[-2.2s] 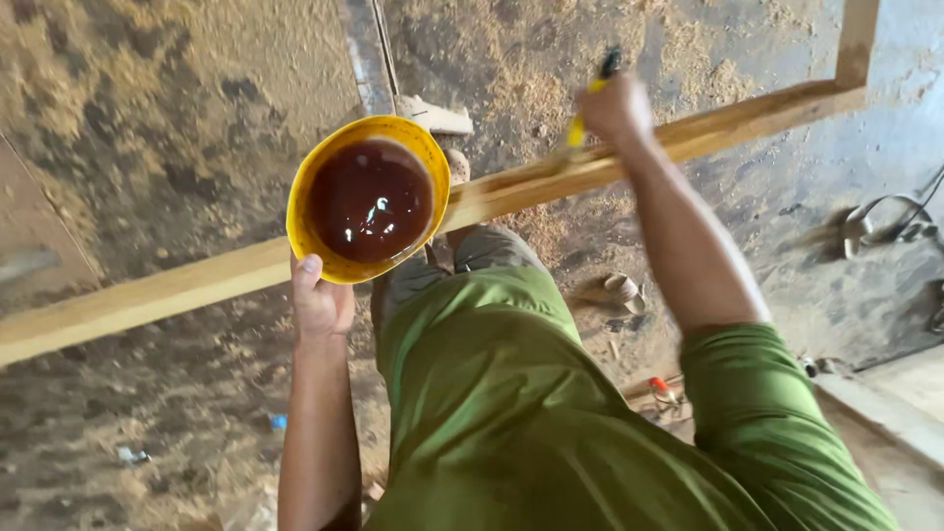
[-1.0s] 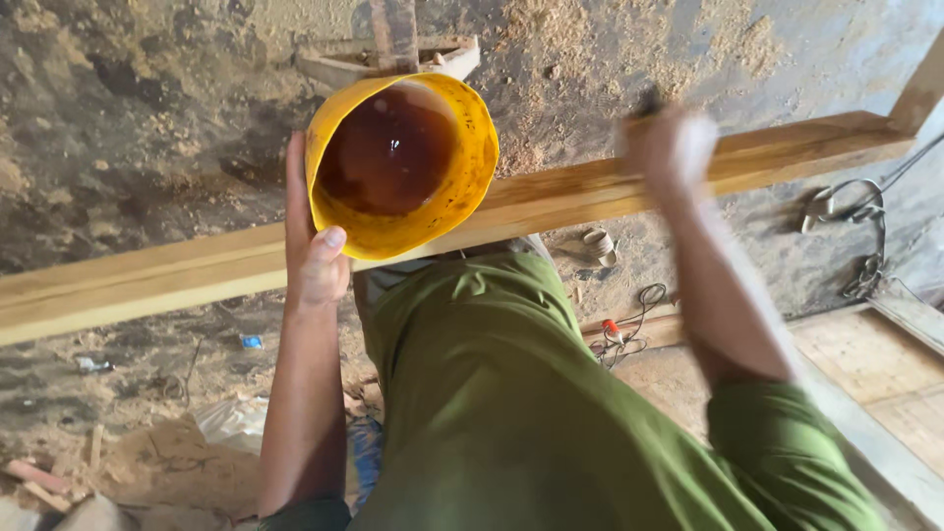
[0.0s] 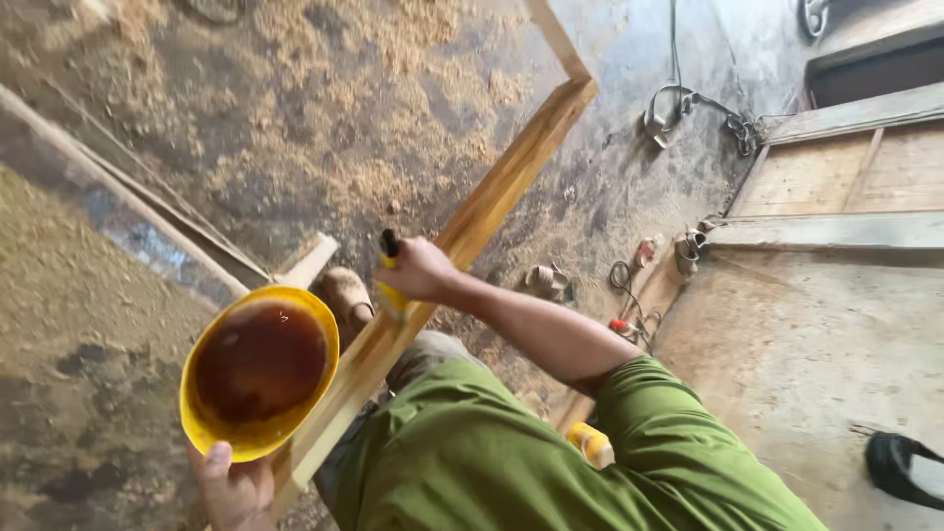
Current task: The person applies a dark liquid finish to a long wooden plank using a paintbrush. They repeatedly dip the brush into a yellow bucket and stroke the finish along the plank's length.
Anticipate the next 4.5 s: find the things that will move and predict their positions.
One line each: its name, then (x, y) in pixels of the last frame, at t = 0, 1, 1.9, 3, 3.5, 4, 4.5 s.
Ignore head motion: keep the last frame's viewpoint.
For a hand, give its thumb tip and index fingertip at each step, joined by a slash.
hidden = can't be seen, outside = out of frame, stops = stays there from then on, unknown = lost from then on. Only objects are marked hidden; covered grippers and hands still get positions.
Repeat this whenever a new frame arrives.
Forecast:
yellow plastic bucket: (260, 373) (246, 420) (263, 410) (283, 376) (289, 379) (246, 384) (150, 501)
paintbrush with yellow and black handle: (391, 283) (434, 235) (481, 183) (336, 323) (351, 322) (419, 269) (442, 224)
left hand: (230, 441)/(207, 389) (219, 502)/(207, 453) (229, 504)/(184, 441) (283, 429)/(195, 403) (287, 436)/(203, 409) (217, 481)/(170, 421) outside/(55, 521)
right hand: (391, 257)/(400, 253) (431, 214)/(445, 218) (464, 179)/(484, 168) (324, 325)/(330, 317) (342, 317)/(347, 310) (417, 242)/(424, 243) (435, 218)/(442, 216)

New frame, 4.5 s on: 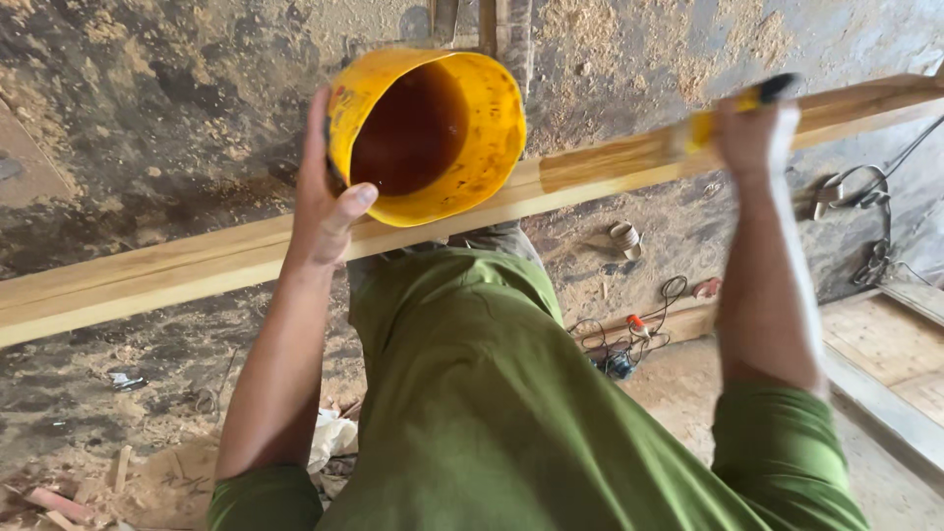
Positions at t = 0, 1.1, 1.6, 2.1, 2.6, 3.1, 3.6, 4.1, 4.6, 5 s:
yellow plastic bucket: (426, 137) (404, 139) (421, 141) (376, 156) (382, 187) (364, 255) (323, 267) (253, 252) (208, 243) (225, 223)
paintbrush with yellow and black handle: (723, 115) (744, 99) (719, 119) (479, 192) (695, 215) (609, 213) (494, 258) (637, 252) (382, 265) (562, 166)
left hand: (373, 189)/(327, 88) (350, 202)/(303, 112) (366, 194)/(320, 104) (312, 216)/(276, 121) (322, 265)/(289, 161) (319, 339)/(311, 271) (275, 358)/(267, 286) (181, 336)/(146, 220) (116, 319)/(104, 191) (137, 295)/(125, 187)
right hand: (725, 103)/(731, 108) (740, 83)/(751, 85) (706, 113)/(706, 123) (479, 188)/(488, 183) (694, 211)/(688, 214) (632, 207)/(628, 215) (500, 267)/(504, 269) (634, 247)/(634, 249) (400, 268)/(399, 263) (562, 144)/(569, 153)

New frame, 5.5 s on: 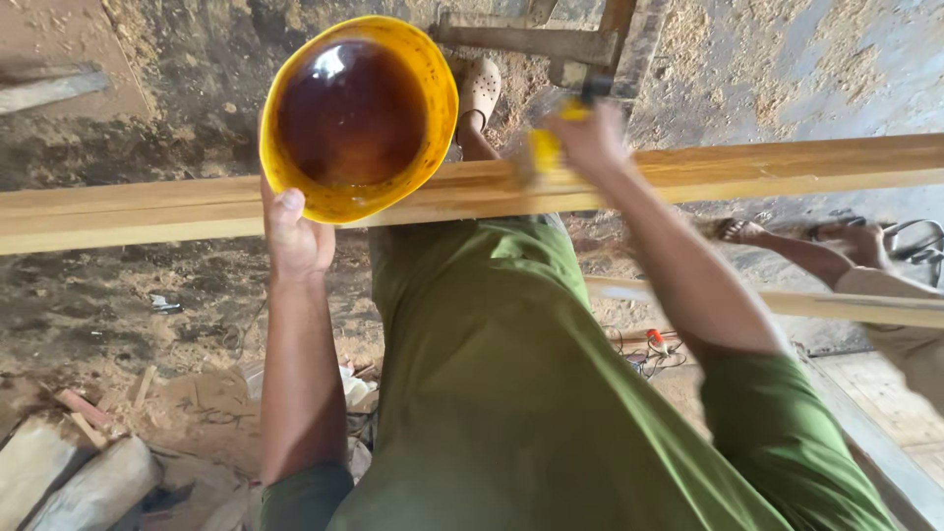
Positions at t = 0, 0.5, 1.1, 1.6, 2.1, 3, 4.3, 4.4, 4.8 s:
yellow plastic bucket: (358, 119) (429, 99) (458, 91) (495, 101) (522, 100) (497, 98) (378, 106) (371, 115) (277, 115)
paintbrush with yellow and black handle: (558, 133) (628, 139) (784, 111) (644, 121) (649, 139) (660, 174) (739, 141) (735, 139) (471, 154)
left hand: (298, 194)/(290, 119) (367, 156)/(358, 88) (401, 144)/(371, 61) (440, 145)/(425, 72) (474, 136)/(472, 81) (447, 138)/(456, 90) (300, 163)/(289, 61) (285, 161)/(280, 63) (174, 163)/(186, 67)
right hand: (558, 122)/(570, 116) (627, 134)/(644, 134) (789, 90)/(796, 95) (652, 114)/(652, 126) unknown

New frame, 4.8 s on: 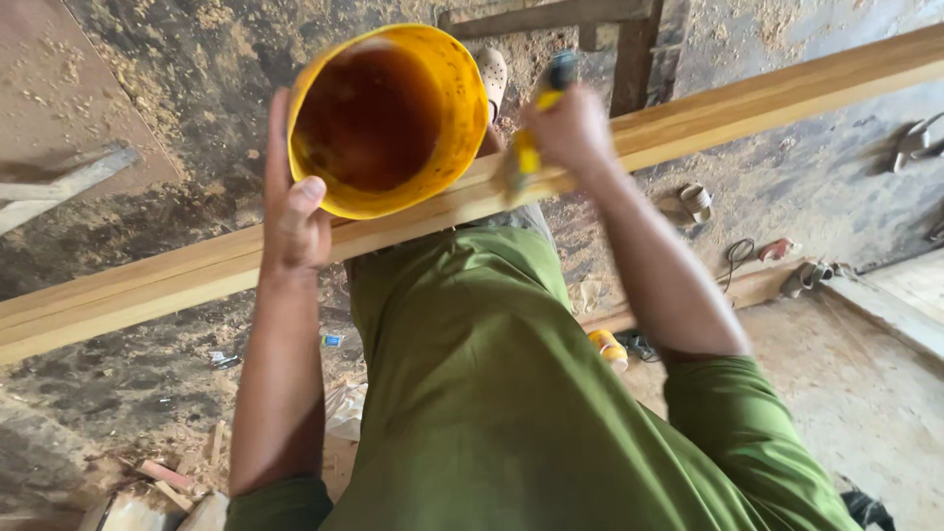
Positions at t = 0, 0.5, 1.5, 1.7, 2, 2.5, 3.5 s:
yellow plastic bucket: (388, 121) (339, 140) (429, 116) (440, 111) (420, 118) (351, 136) (271, 156)
paintbrush with yellow and black handle: (534, 130) (585, 140) (580, 74) (724, 43) (583, 89) (661, 65) (413, 134)
left hand: (323, 183)/(287, 97) (268, 201)/(251, 107) (380, 183)/(358, 107) (392, 180)/(358, 95) (370, 187)/(343, 109) (287, 204)/(269, 117) (192, 219)/(184, 134)
right hand: (545, 112)/(556, 120) (601, 113)/(619, 119) (586, 59)/(592, 29) (714, 27)/(730, 34) (591, 90)/(598, 88) (645, 54)/(663, 47) (416, 125)/(432, 121)

